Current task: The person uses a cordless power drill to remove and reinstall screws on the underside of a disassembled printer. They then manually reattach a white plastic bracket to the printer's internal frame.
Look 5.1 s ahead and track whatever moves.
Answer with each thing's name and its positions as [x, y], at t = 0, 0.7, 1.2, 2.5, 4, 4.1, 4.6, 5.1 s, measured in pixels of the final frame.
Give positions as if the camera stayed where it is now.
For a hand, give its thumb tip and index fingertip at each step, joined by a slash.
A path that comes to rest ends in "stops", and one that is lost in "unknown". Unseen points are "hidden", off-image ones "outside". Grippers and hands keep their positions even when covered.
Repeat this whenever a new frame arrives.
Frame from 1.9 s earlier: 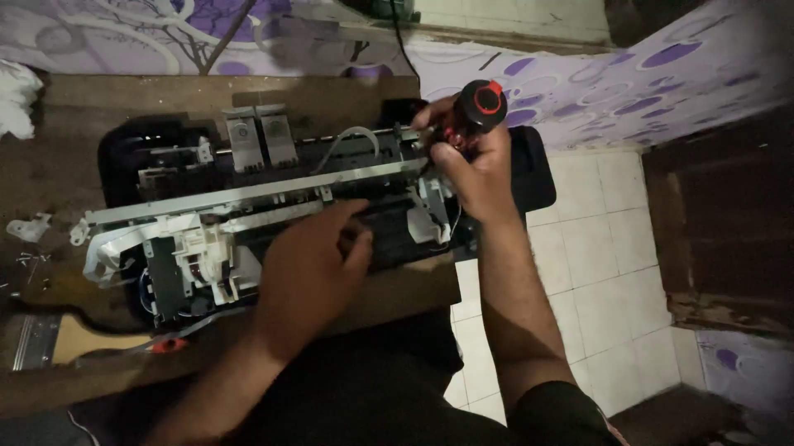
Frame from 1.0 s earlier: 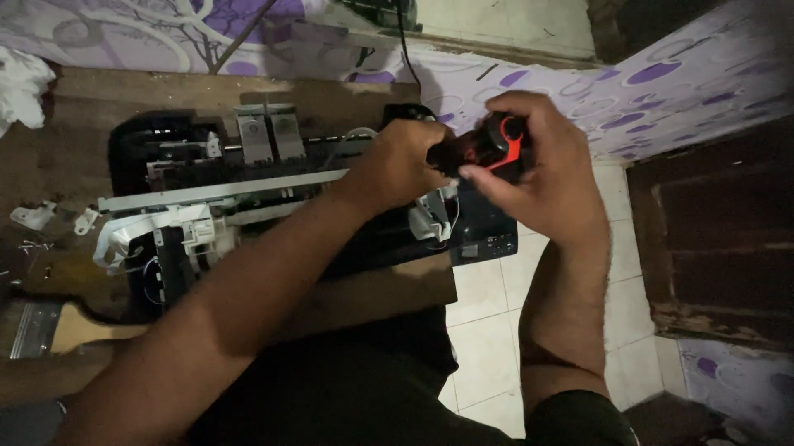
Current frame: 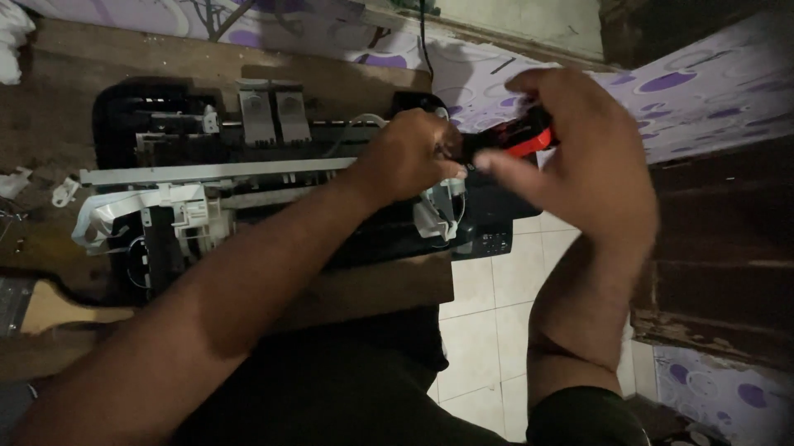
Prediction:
left hand: [465, 175]/[456, 163] [464, 182]/[455, 159] [462, 183]/[448, 159] [464, 187]/[455, 154] [462, 180]/[445, 166] [462, 177]/[446, 168] [462, 171]/[450, 164] [457, 176]/[432, 167]
right hand: [472, 161]/[511, 93] [474, 146]/[517, 92] [488, 142]/[541, 115] [486, 147]/[524, 113] [481, 147]/[524, 110] [496, 172]/[502, 125] [507, 156]/[506, 111] [494, 160]/[495, 121]

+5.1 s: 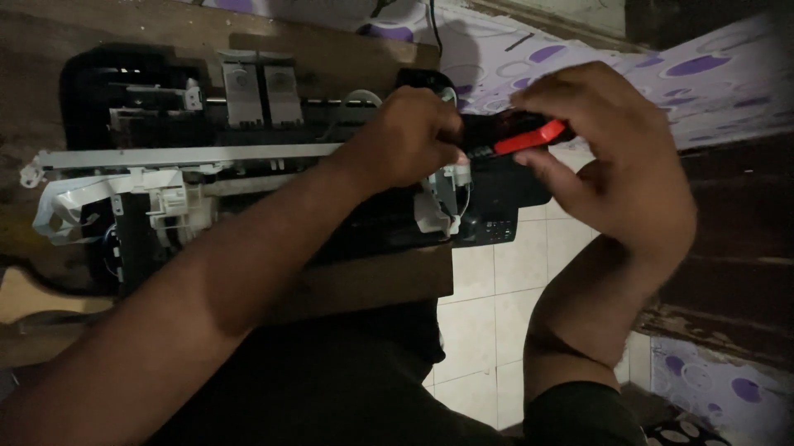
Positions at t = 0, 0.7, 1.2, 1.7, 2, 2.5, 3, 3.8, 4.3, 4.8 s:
black and red screwdriver: [515, 133] [523, 124] [525, 130] [524, 125] [512, 134] [516, 114] [515, 120] [515, 119] [522, 122] [516, 123]
left hand: [465, 163]/[438, 152] [464, 167]/[459, 146] [474, 176]/[454, 157] [470, 165]/[455, 154] [463, 167]/[446, 147] [468, 158]/[454, 145] [471, 168]/[453, 153] [470, 170]/[445, 159] [469, 165]/[447, 154] [464, 161]/[443, 146]
right hand: [509, 150]/[513, 104] [488, 113]/[572, 121] [505, 111]/[559, 125] [494, 118]/[549, 101] [510, 146]/[507, 94] [487, 133]/[534, 53] [484, 140]/[538, 77] [484, 126]/[525, 93] [497, 124]/[548, 117] [492, 121]/[549, 122]

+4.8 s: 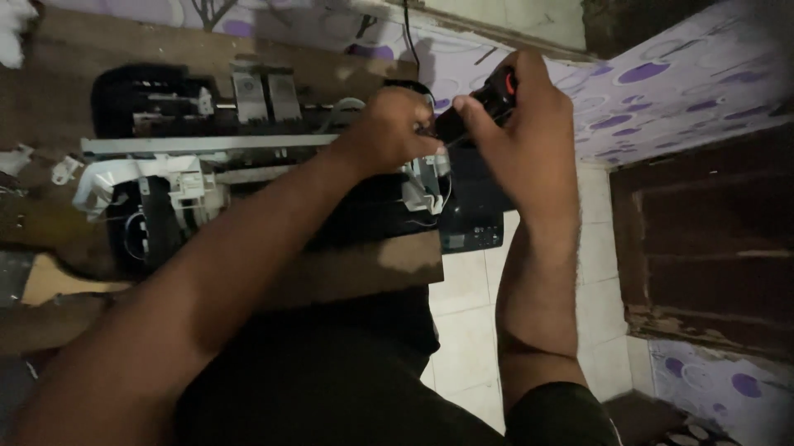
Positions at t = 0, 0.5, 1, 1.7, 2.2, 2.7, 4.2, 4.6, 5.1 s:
black and red screwdriver: [480, 108] [540, 191] [389, 322] [346, 315] [343, 298] [347, 290] [331, 281] [261, 248] [240, 241]
small metal screw: hidden hidden hidden hidden hidden hidden [65, 245] [125, 252] [152, 247]
left hand: [442, 150]/[424, 138] [464, 227]/[438, 217] [327, 322]/[313, 319] [0, 282]/[4, 268] outside outside [65, 251]/[56, 245] [136, 249]/[113, 255] [157, 248]/[137, 247]
right hand: [459, 101]/[502, 96] [505, 216]/[568, 140] [359, 366]/[334, 294] [314, 345]/[296, 315] [313, 321]/[293, 292] [322, 309]/[306, 283] [288, 300]/[273, 259] [191, 268]/[203, 223] [163, 258]/[172, 219]

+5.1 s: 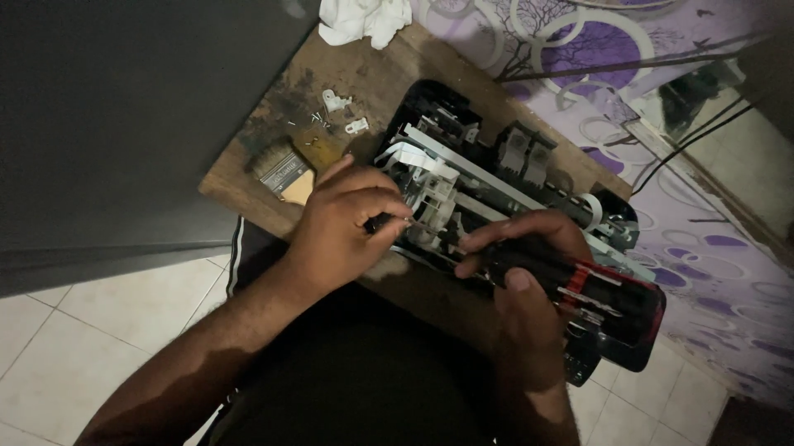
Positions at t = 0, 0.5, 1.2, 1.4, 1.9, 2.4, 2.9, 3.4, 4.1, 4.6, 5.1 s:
black and red screwdriver: [568, 290] [555, 289] [508, 221] [488, 209] [481, 179] [457, 182] [453, 183] [448, 182] [429, 189] [434, 189] [432, 199]
left hand: [407, 222]/[406, 217] [403, 222]/[407, 222] [412, 233]/[413, 215] [416, 230]/[413, 218] [420, 210]/[419, 198] [413, 211]/[413, 194] [407, 214]/[405, 206] [410, 215]/[402, 196] [420, 217]/[447, 178] [427, 230]/[439, 184] [418, 225]/[435, 167]
right hand: [507, 265]/[504, 234] [483, 270]/[484, 243] [428, 218]/[445, 209] [421, 207]/[435, 192] [422, 188]/[449, 173] [405, 197]/[435, 174] [402, 193]/[429, 179] [399, 199]/[429, 151] [426, 216]/[431, 150] [423, 209]/[439, 159] [423, 234]/[409, 164]

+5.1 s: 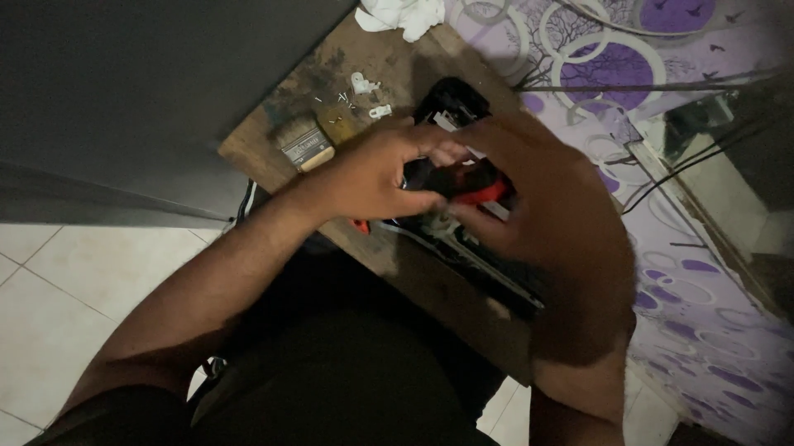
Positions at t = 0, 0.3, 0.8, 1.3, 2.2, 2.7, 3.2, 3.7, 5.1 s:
left hand: [441, 206]/[466, 152] [444, 204]/[467, 169] [438, 200]/[466, 156] [441, 206]/[467, 165] [456, 229]/[477, 139] [453, 220]/[474, 154] [450, 208]/[465, 169] [428, 196]/[430, 164] [405, 199]/[399, 205]
right hand: [450, 212]/[450, 142] [447, 194]/[473, 146] [469, 200]/[459, 146] [453, 195]/[472, 154] [444, 207]/[478, 148] [437, 186]/[489, 155] [458, 171]/[511, 164] [439, 166]/[478, 167] [466, 202]/[453, 159]

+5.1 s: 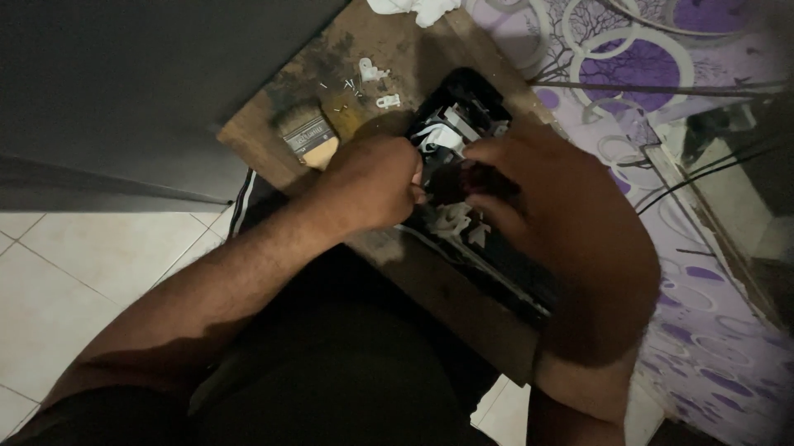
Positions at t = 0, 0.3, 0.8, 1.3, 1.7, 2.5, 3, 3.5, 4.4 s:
black and red screwdriver: [471, 183] [475, 178] [470, 179] [471, 174] [473, 173] [461, 193] [464, 186] [682, 302] [436, 300]
left hand: [414, 199]/[407, 205] [414, 198]/[405, 205] [410, 198]/[408, 206] [415, 197]/[401, 204] [416, 198]/[405, 202] [416, 199]/[407, 209] [418, 198]/[401, 212] [365, 226]/[374, 158] [376, 181]/[369, 186]
right hand: [479, 208]/[468, 163] [453, 201]/[484, 154] [467, 212]/[470, 131] [469, 228]/[475, 129] [448, 188]/[497, 161] [448, 222]/[452, 183] [441, 203]/[475, 162] [609, 286]/[737, 223] [419, 311]/[432, 231]

